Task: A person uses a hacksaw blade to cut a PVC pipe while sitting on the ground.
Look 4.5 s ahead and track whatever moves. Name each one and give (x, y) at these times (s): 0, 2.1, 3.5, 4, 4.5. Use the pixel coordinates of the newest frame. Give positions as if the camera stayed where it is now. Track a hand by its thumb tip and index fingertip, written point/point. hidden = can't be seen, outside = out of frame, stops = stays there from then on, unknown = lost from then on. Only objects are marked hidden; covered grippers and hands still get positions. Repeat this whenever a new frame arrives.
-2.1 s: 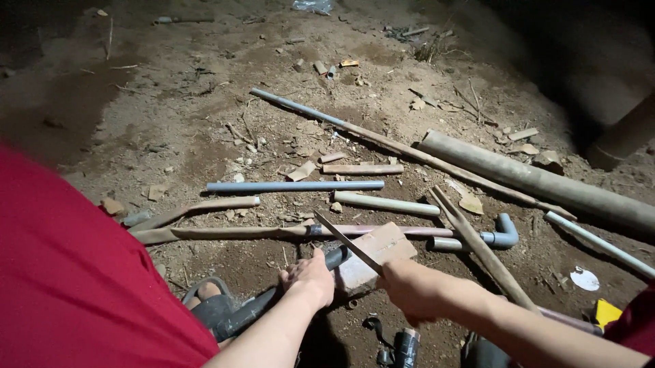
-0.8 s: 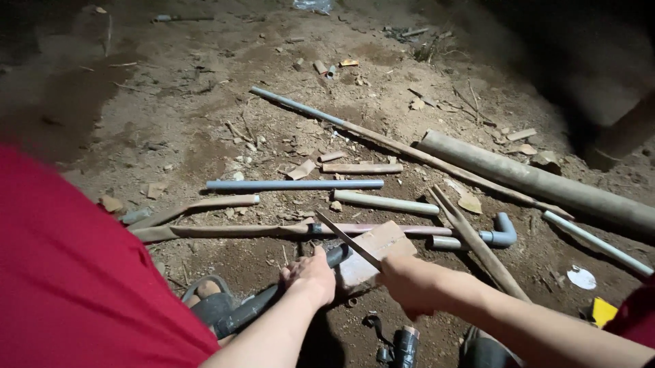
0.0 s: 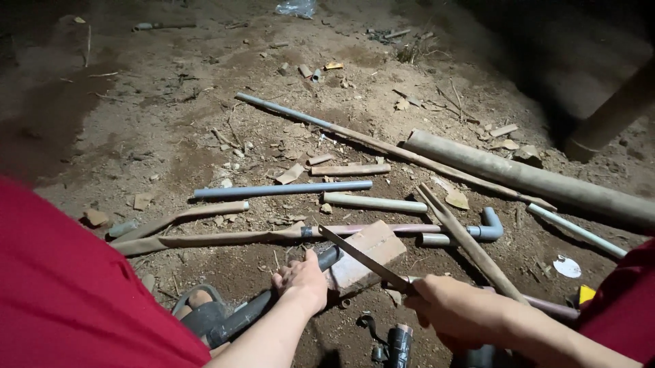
hacksaw blade: (362, 258) (351, 259) (333, 242) (332, 237) (362, 269)
right hand: (411, 308)/(427, 329) (428, 343)/(454, 331) (359, 286)/(375, 308) (352, 285)/(372, 305) (406, 330)/(402, 292)

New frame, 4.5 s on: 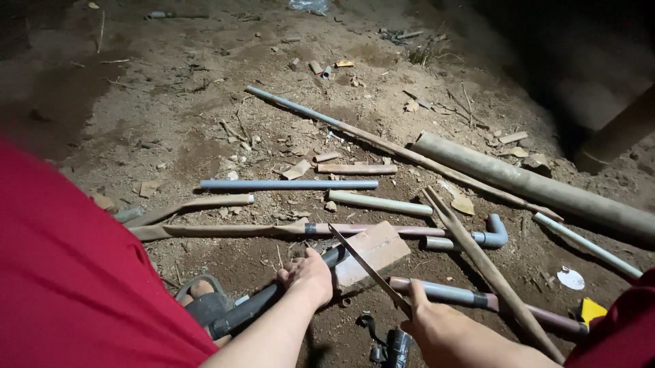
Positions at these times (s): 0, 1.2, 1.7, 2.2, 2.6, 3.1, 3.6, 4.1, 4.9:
hacksaw blade: (368, 268) (344, 240) (356, 256) (356, 250) (356, 256) (355, 258) (354, 254) (340, 239) (354, 249)
right hand: (411, 332)/(407, 293) (386, 288)/(367, 253) (419, 321)/(383, 277) (424, 322)/(390, 274) (428, 327)/(389, 286) (429, 328)/(392, 284) (422, 314)/(387, 275) (385, 284)/(367, 262) (418, 307)/(384, 281)

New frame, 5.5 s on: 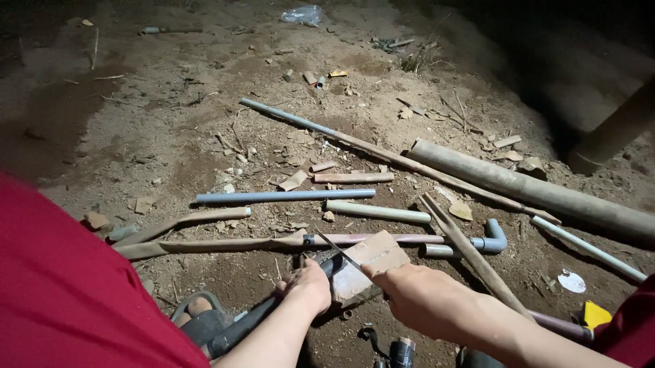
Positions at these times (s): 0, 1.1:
right hand: (397, 296)/(375, 282) (381, 287)/(362, 269)

